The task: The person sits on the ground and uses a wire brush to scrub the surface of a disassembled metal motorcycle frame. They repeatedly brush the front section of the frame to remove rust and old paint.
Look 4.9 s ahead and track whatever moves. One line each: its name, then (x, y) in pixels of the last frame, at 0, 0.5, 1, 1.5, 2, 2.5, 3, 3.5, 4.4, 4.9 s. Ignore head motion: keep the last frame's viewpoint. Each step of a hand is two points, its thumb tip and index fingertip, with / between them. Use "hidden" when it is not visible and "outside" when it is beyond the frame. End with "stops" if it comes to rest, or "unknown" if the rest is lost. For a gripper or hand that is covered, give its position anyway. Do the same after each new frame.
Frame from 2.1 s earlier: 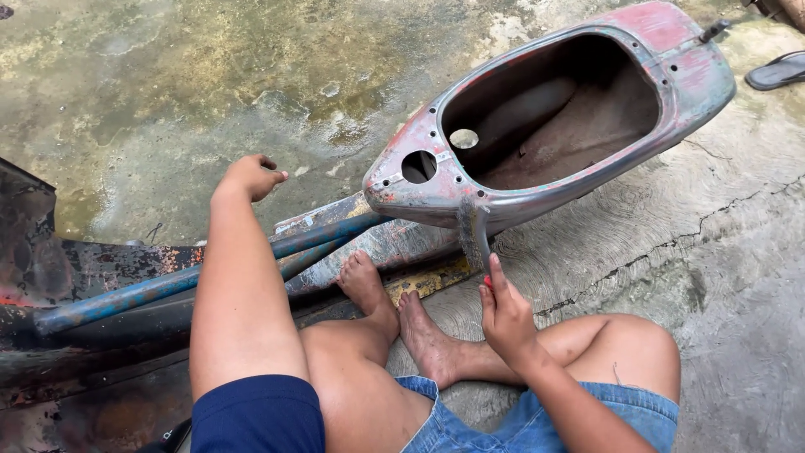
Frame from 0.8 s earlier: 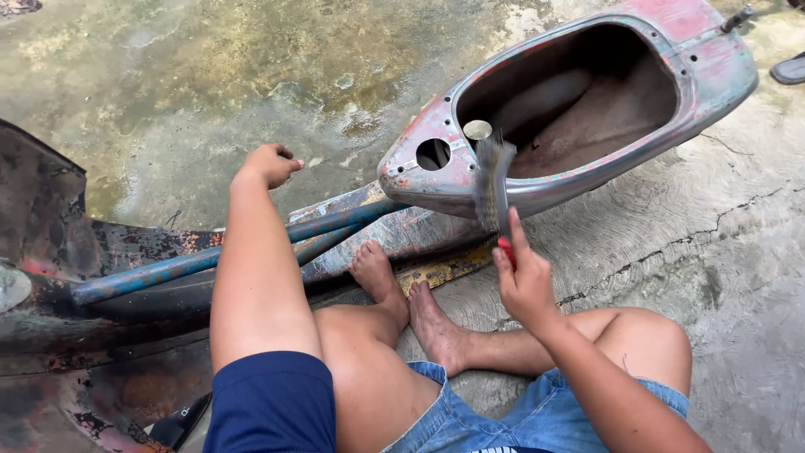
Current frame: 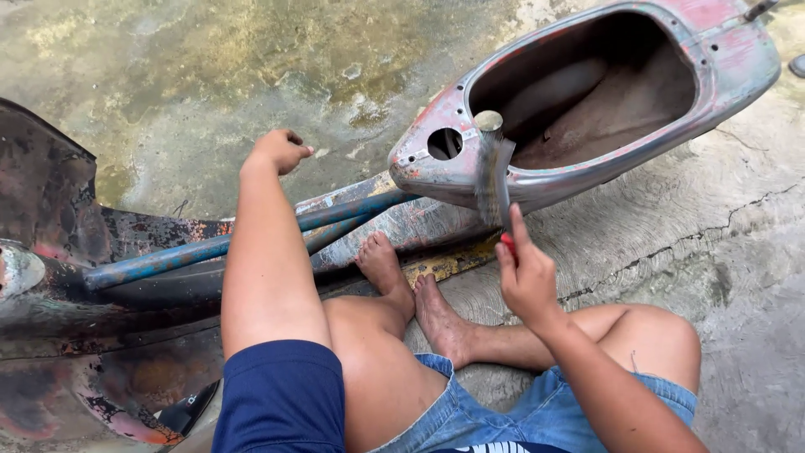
wire brush with red handle: (499, 196) (512, 202) (516, 209) (516, 212) (504, 224) (508, 220) (499, 232) (508, 233) (518, 204) (517, 192)
right hand: (505, 245)/(514, 208) (511, 248)/(527, 210) (515, 255)/(531, 217) (515, 255)/(533, 217) (507, 266)/(515, 230) (507, 263)/(521, 226) (500, 274)/(511, 237) (507, 275)/(520, 241) (520, 251)/(536, 212) (518, 240)/(534, 200)

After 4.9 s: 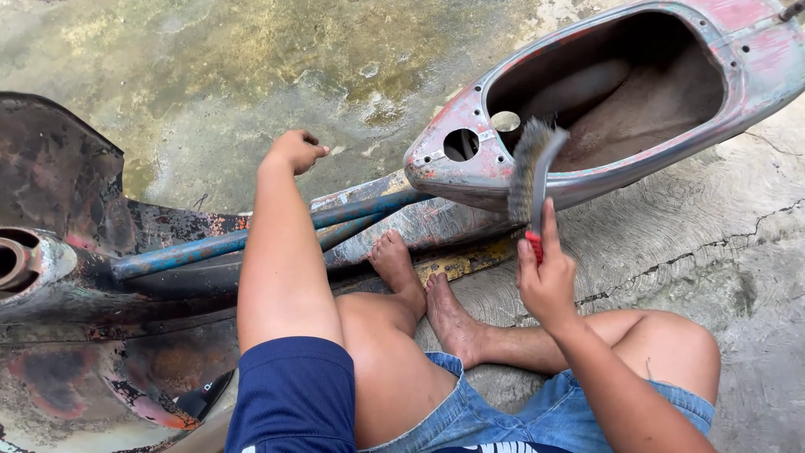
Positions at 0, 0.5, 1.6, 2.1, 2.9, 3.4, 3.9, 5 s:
wire brush with red handle: (532, 193) (524, 189) (519, 197) (511, 184) (510, 195) (518, 209) (518, 210) (507, 195)
right hand: (532, 241)/(549, 201) (529, 238)/(543, 197) (522, 245)/(534, 204) (516, 232)/(523, 189) (520, 244)/(522, 210) (526, 257)/(529, 223) (523, 258)/(528, 223) (518, 247)/(522, 212)

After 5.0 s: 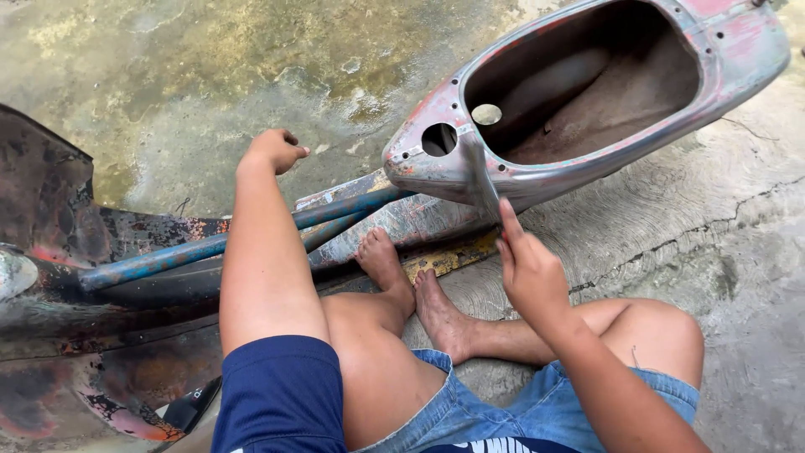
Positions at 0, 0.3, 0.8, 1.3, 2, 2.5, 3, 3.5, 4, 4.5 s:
wire brush with red handle: (487, 191) (498, 184) (502, 170) (503, 171) (509, 203) (507, 198) (505, 207) (504, 211) (505, 211) (504, 183)
left hand: (306, 151)/(295, 147) (294, 151)/(294, 149) (255, 128)/(262, 134) (246, 127)/(260, 132) (231, 117)/(236, 114) (292, 145)/(282, 138) (298, 149)/(288, 141) stops
right hand: (500, 243)/(502, 208) (503, 231)/(510, 193) (507, 222)/(516, 177) (508, 223)/(520, 178) (513, 251)/(524, 209) (512, 248)/(523, 204) (510, 254)/(519, 214) (507, 258)/(518, 218) (509, 257)/(518, 221) (502, 230)/(516, 193)

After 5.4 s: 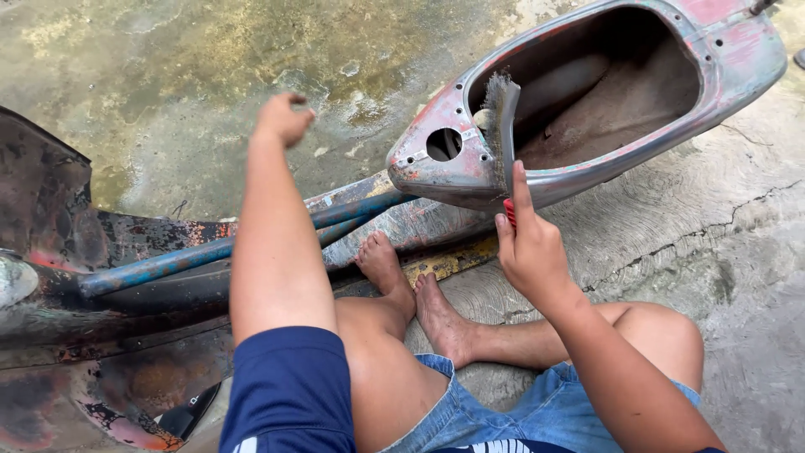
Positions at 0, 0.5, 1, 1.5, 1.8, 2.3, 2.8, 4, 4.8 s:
wire brush with red handle: (503, 157) (498, 163) (493, 172) (506, 210) (508, 181) (508, 192) (496, 199) (497, 202) (464, 116)
left hand: (319, 117)/(310, 107) (317, 144)/(306, 135) (308, 148)/(296, 139) (304, 151)/(293, 142) (312, 143)/(304, 134) (309, 148)/(298, 140) stops
right hand: (502, 215)/(516, 167) (498, 221)/(510, 175) (501, 228)/(503, 175) (513, 260)/(518, 218) (509, 237)/(518, 190) (513, 246)/(521, 200) (504, 257)/(509, 214) (520, 267)/(509, 215) (488, 178)/(470, 129)

